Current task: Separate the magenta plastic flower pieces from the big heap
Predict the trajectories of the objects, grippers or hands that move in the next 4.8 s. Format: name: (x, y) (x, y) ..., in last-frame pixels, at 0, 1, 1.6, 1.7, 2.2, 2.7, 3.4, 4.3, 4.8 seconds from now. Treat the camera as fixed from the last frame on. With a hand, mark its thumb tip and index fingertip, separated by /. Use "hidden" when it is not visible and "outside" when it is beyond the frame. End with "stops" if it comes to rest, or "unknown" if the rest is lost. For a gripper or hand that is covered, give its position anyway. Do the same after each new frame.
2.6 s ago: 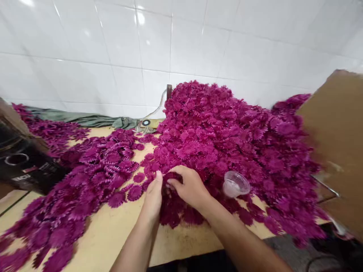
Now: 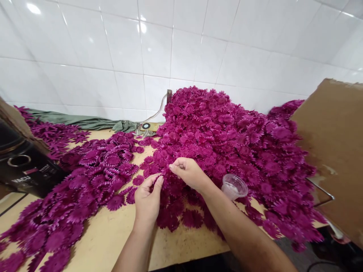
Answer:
stack of magenta plastic flower pieces: (163, 180) (166, 164) (169, 168) (172, 165) (170, 169) (171, 169) (169, 167) (166, 169) (164, 165)
left hand: (163, 177)/(163, 174) (165, 154)/(168, 159) (171, 161)/(169, 171) (176, 163)/(173, 168) (175, 164)/(166, 174) (179, 169)/(170, 175) (171, 163)/(166, 171) (174, 165)/(170, 169) (170, 162)/(165, 163)
right hand: (168, 166)/(174, 172) (167, 160)/(164, 156) (168, 162)/(162, 162) (171, 157)/(166, 159) (175, 157)/(171, 153) (185, 148)/(182, 150) (168, 175)/(168, 166) (188, 135)/(188, 138) (177, 145)/(183, 145)

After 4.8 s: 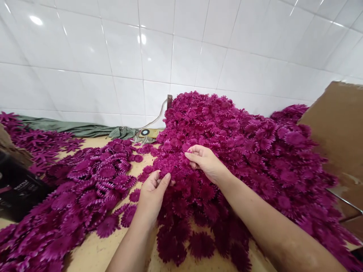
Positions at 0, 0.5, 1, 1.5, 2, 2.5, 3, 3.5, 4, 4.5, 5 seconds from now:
stack of magenta plastic flower pieces: (167, 178) (164, 179) (169, 177) (167, 179) (174, 180) (173, 175) (174, 179) (174, 174) (170, 177) (168, 179) (174, 179)
left hand: (174, 174)/(168, 176) (172, 173)/(165, 184) (179, 178)/(174, 182) (173, 174)/(169, 184) (180, 177)/(176, 189) (176, 175)/(169, 190) (182, 180)/(174, 191) (177, 177)/(175, 182) (172, 172)/(174, 177) (175, 176)/(171, 187) (169, 175)/(170, 190)
right hand: (182, 154)/(189, 153) (186, 148)/(186, 134) (176, 159)/(176, 165) (189, 149)/(190, 143) (182, 156)/(181, 159) (172, 176)/(170, 172) (180, 163)/(181, 163) (175, 167)/(173, 166) (167, 184)/(167, 178) (183, 152)/(181, 156) (170, 183)/(172, 188)

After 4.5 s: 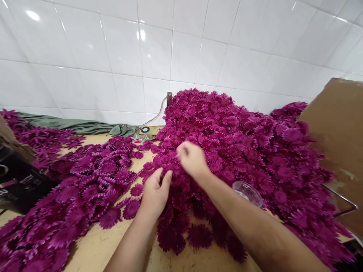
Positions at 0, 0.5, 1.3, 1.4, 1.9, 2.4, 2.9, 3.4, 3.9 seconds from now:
stack of magenta plastic flower pieces: (168, 175) (174, 175) (167, 177) (174, 186) (200, 183) (199, 193) (211, 200) (214, 205) (234, 216)
left hand: (174, 172)/(170, 182) (168, 171)/(170, 186) (162, 168)/(160, 174) (149, 165)/(149, 172) (172, 175)/(173, 170) (195, 182)/(196, 186) (191, 182)/(191, 179) (213, 201)/(212, 201) (182, 182)/(188, 175)
right hand: (182, 149)/(181, 153) (170, 179)/(172, 183) (167, 179)/(173, 188) (168, 187)/(173, 194) (198, 177)/(209, 194) (198, 196)/(201, 202) (210, 196)/(207, 203) (218, 203)/(216, 214) (233, 216)/(227, 210)

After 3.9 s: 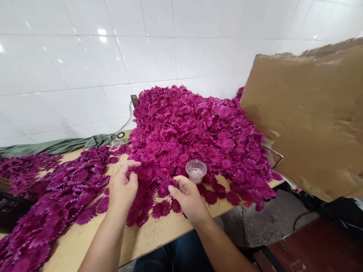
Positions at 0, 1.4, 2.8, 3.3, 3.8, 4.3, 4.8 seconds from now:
stack of magenta plastic flower pieces: (171, 186) (170, 175) (165, 181) (163, 188) (159, 181) (140, 171) (151, 176)
left hand: (133, 171)/(139, 165) (145, 160)/(147, 155) (161, 177)/(165, 178) (131, 163)/(134, 167) (158, 175)/(160, 178) (141, 166)/(139, 170) (150, 171)/(150, 172)
right hand: (168, 186)/(168, 183) (170, 178)/(173, 175) (164, 176)/(162, 185) (161, 187)/(166, 196) (159, 176)/(165, 187) (165, 155)/(166, 143) (150, 176)/(151, 185)

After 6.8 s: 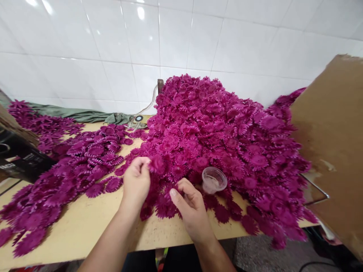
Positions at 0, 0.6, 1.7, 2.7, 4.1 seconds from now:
stack of magenta plastic flower pieces: (174, 192) (179, 185) (168, 177) (168, 178) (103, 164)
left hand: (144, 159)/(145, 161) (164, 180)/(170, 177) (165, 178)/(158, 170) (170, 177)/(166, 174) (99, 163)/(102, 164)
right hand: (174, 190)/(181, 204) (180, 185)/(180, 189) (174, 179)/(177, 168) (174, 176)/(177, 170) (181, 150)/(178, 149)

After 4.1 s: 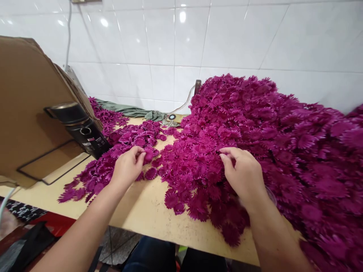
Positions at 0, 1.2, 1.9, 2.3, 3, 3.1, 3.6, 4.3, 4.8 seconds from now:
stack of magenta plastic flower pieces: (147, 155) (142, 165) (149, 163) hidden hidden hidden hidden hidden hidden
left hand: (144, 153)/(145, 154) (139, 163)/(141, 162) (151, 160)/(152, 162) (199, 172)/(199, 171) (211, 171)/(203, 150) (214, 170)/(207, 149) (201, 142)/(215, 138) (218, 139)/(229, 132) unknown
right hand: (224, 155)/(219, 153) (218, 176)/(214, 172) (194, 184)/(191, 175) (200, 176)/(198, 181) (211, 157)/(212, 140) (214, 146)/(212, 137) (217, 146)/(209, 138) (231, 138)/(220, 131) (214, 149)/(221, 129)

